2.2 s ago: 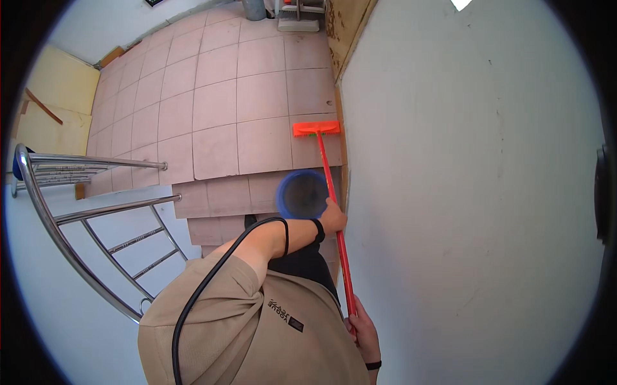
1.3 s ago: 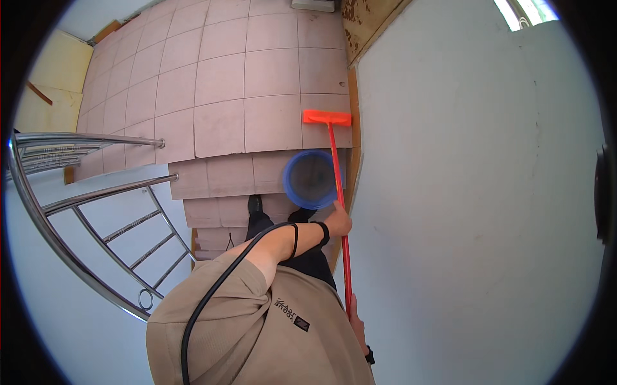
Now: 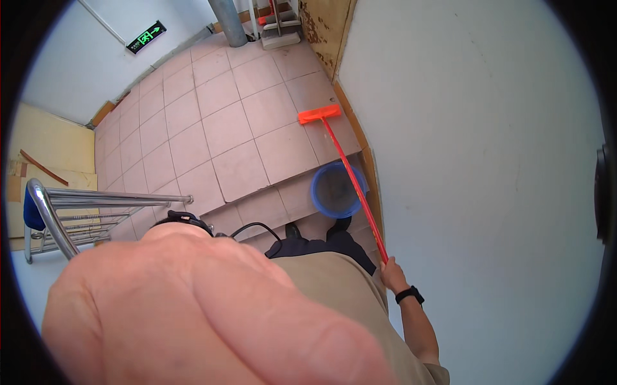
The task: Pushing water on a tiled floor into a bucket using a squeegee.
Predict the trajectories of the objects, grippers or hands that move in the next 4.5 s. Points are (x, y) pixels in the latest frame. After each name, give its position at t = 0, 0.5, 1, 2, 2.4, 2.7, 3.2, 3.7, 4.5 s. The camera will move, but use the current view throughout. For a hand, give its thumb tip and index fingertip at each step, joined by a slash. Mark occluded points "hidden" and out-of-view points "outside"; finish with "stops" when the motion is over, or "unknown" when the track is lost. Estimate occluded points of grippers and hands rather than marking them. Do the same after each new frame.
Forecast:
orange squeegee brush with red handle: (352, 177) (369, 205) (345, 169) (337, 166) (339, 169) (341, 163) (338, 160) (334, 161) (337, 171)
left hand: (118, 273)/(137, 276) (204, 213)/(203, 234) (257, 284)/(262, 281) (245, 354)/(253, 344) (244, 352)/(252, 344) (246, 324)/(254, 324) (229, 305)/(243, 309) (266, 347)/(263, 346) (187, 271)/(205, 294)
right hand: (381, 263)/(389, 264) (395, 300)/(402, 301) (374, 253)/(380, 254) (375, 247)/(381, 246) (375, 249)/(381, 250) (380, 246)/(386, 246) (383, 242)/(388, 243) (379, 238)/(384, 241) (384, 250)/(390, 250)

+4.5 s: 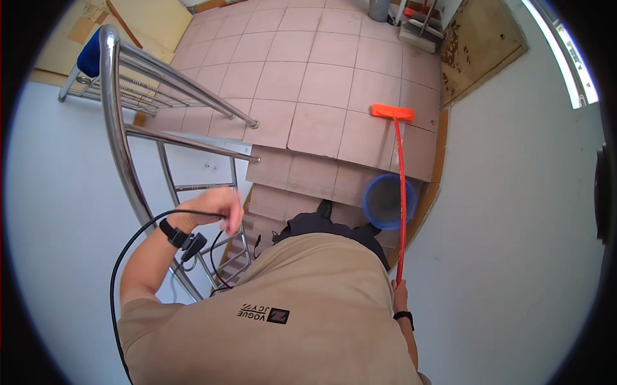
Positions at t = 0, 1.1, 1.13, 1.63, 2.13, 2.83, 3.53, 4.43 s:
orange squeegee brush with red handle: (403, 188) (401, 187) (398, 184) (405, 192) (432, 162) (410, 212) (430, 180) (403, 201)
left hand: (229, 199)/(233, 229) (399, 198)/(392, 186) (403, 206)/(395, 193) (403, 222)/(397, 217) (421, 184)/(419, 179) (406, 247)/(401, 241) (422, 201)/(417, 195) (402, 234)/(396, 229)
right hand: (394, 280)/(398, 284) (387, 296)/(392, 296) (385, 299)/(389, 297) (405, 327)/(396, 315) (423, 275)/(422, 262) (395, 342)/(394, 330) (414, 300)/(411, 288) (392, 338)/(393, 325)

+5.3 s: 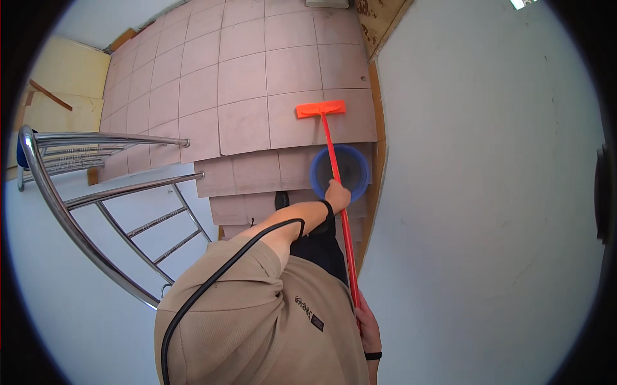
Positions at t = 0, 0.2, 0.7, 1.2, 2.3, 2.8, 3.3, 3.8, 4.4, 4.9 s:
orange squeegee brush with red handle: (334, 164) (331, 186) (314, 161) (299, 129) (296, 163) (255, 133) (286, 170) (262, 160) (211, 144) (276, 164)
left hand: (343, 190)/(336, 186) (343, 217)/(335, 212) (329, 189)/(322, 186) (316, 154)/(311, 149) (314, 189)/(307, 187) (281, 153)/(274, 151) (311, 195)/(304, 194) (291, 177)/(284, 177) (249, 151)/(248, 153) (303, 181)/(296, 182)
right hand: (356, 309)/(357, 291) (351, 332)/(354, 315) (338, 308)/(341, 290) (332, 267)/(335, 248) (346, 303)/(347, 283) (292, 266)/(297, 245) (351, 308)/(351, 290) (343, 278)/(342, 259) (275, 232)/(276, 213) (364, 281)/(360, 264)

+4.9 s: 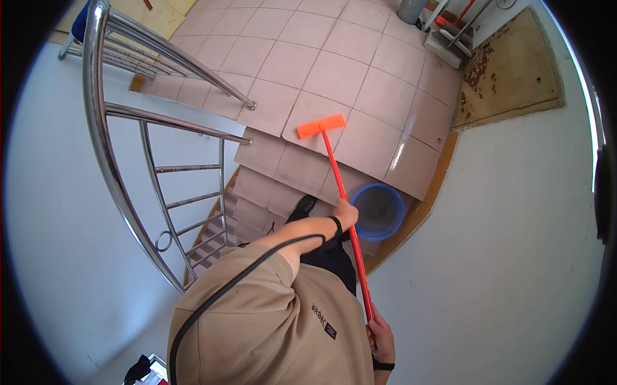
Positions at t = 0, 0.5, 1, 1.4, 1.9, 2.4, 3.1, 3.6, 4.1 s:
orange squeegee brush with red handle: (338, 180) (335, 169) (317, 132) (330, 169) (340, 184) (334, 133) (354, 182) (330, 158) (292, 111)
left hand: (349, 205)/(341, 201) (348, 193)/(340, 190) (330, 152)/(323, 152) (341, 195)/(334, 190) (351, 209)/(343, 206) (337, 152)/(331, 149) (360, 211)/(353, 206) (348, 185)/(340, 183) (311, 129)/(305, 130)
right hand: (370, 321)/(371, 304) (371, 310)/(372, 293) (333, 263)/(338, 245) (352, 312)/(355, 296) (366, 327)/(367, 310) (339, 261)/(345, 243) (363, 328)/(364, 313) (372, 300)/(372, 286) (323, 229)/(325, 212)

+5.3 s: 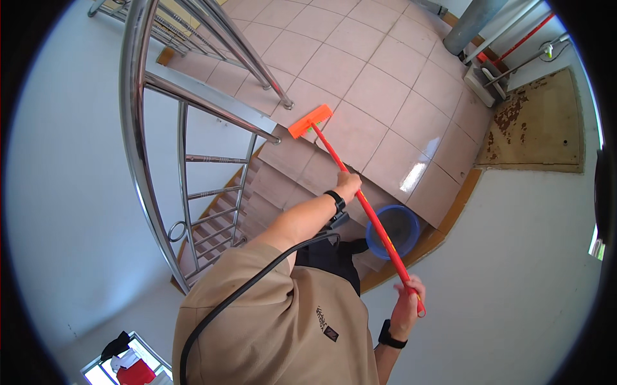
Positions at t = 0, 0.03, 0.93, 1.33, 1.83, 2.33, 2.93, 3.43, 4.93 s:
orange squeegee brush with red handle: (340, 164) (339, 162) (370, 200) (377, 197) (328, 152) (326, 152) (384, 221) (372, 176) (372, 169)
left hand: (356, 177)/(354, 178) (356, 175)/(355, 176) (380, 218)/(375, 218) (391, 219)/(385, 218) (348, 168)/(346, 168) (331, 162)/(331, 164) (383, 234)/(381, 234) (370, 185)/(368, 185) (372, 179)/(367, 177)
right hand: (416, 293)/(412, 282) (413, 288)/(408, 280) (431, 336)/(424, 337) (436, 338)/(429, 339) (405, 277)/(396, 281) (384, 274)/(380, 280) (426, 349)/(417, 349) (406, 309)/(399, 312) (416, 299)/(409, 299)

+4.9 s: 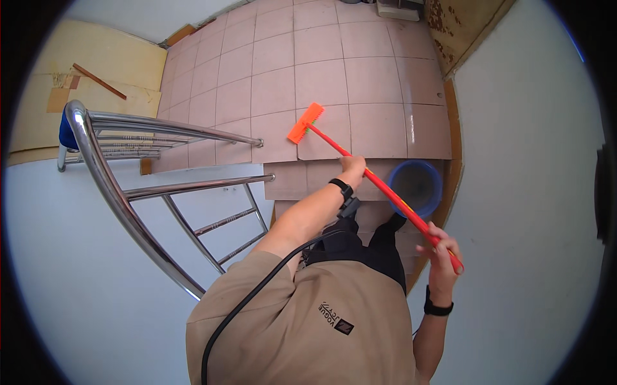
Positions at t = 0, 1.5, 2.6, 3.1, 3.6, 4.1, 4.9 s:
orange squeegee brush with red handle: (341, 151) (404, 183) (388, 180) (427, 196) (357, 170) (375, 174) (415, 172)
left hand: (359, 158)/(355, 159) (424, 204)/(414, 200) (392, 193)/(387, 191) (435, 212)/(424, 208) (365, 180)/(363, 181) (376, 181)/(376, 182) (417, 191)/(413, 190)
right hand: (445, 243)/(438, 247) (494, 297)/(486, 299) (475, 286)/(467, 289) (503, 313)/(495, 316) (446, 269)/(439, 272) (460, 273)/(453, 276) (480, 295)/(472, 296)

